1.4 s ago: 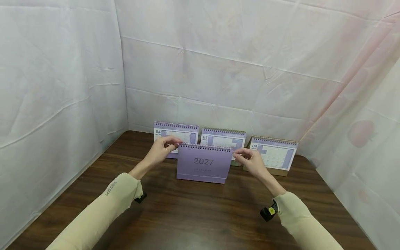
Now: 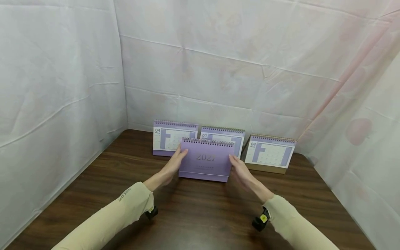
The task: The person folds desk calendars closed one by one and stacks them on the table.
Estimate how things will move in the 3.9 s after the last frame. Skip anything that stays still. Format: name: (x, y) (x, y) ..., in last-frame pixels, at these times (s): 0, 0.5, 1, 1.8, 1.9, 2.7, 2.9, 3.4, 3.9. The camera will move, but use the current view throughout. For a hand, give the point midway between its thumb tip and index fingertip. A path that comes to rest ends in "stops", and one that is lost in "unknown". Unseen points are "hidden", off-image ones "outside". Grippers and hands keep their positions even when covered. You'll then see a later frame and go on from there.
purple desk calendar: (206, 160) (209, 161) (210, 163) (212, 168) (212, 169) (212, 182) (212, 187) (210, 193) (209, 195)
right hand: (230, 156) (230, 157) (233, 158) (237, 165) (238, 163) (239, 169) (238, 175) (235, 183) (232, 185)

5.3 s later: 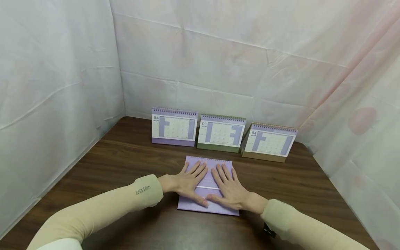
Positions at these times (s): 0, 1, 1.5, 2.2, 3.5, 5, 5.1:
purple desk calendar: (209, 185) hidden hidden hidden (209, 184) (198, 179) (195, 178)

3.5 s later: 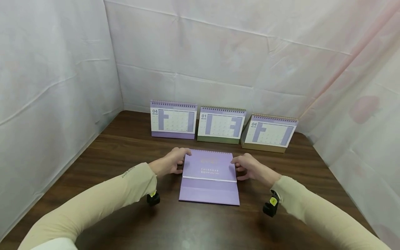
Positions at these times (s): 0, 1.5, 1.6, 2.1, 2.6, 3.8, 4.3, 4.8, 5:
purple desk calendar: (209, 176) (198, 171) (196, 171) (182, 166) (167, 165) (141, 164) (137, 165) stops
left hand: (185, 154) (173, 155) (170, 155) (157, 149) (145, 148) (120, 146) (115, 146) unknown
right hand: (233, 163) (221, 160) (219, 159) (207, 155) (193, 153) (166, 151) (163, 153) (172, 137) (181, 117)

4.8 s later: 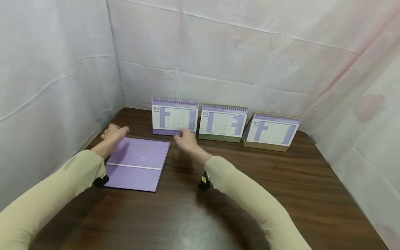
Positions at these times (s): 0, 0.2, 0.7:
right hand: (173, 134) (182, 114) (190, 99)

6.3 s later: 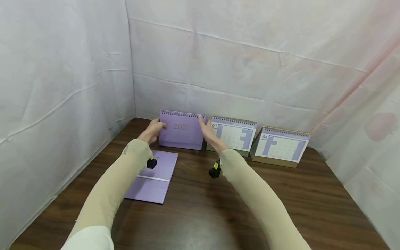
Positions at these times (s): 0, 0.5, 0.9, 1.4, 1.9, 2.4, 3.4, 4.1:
purple desk calendar: (182, 130) (182, 130) (182, 129) (182, 129) (183, 131) (187, 136) (208, 142) (221, 146)
left hand: (161, 124) (162, 123) (162, 122) (161, 122) (159, 123) (163, 127) (183, 134) (195, 138)
right hand: (204, 118) (204, 121) (204, 121) (205, 121) (206, 121) (211, 124) (235, 134) (244, 142)

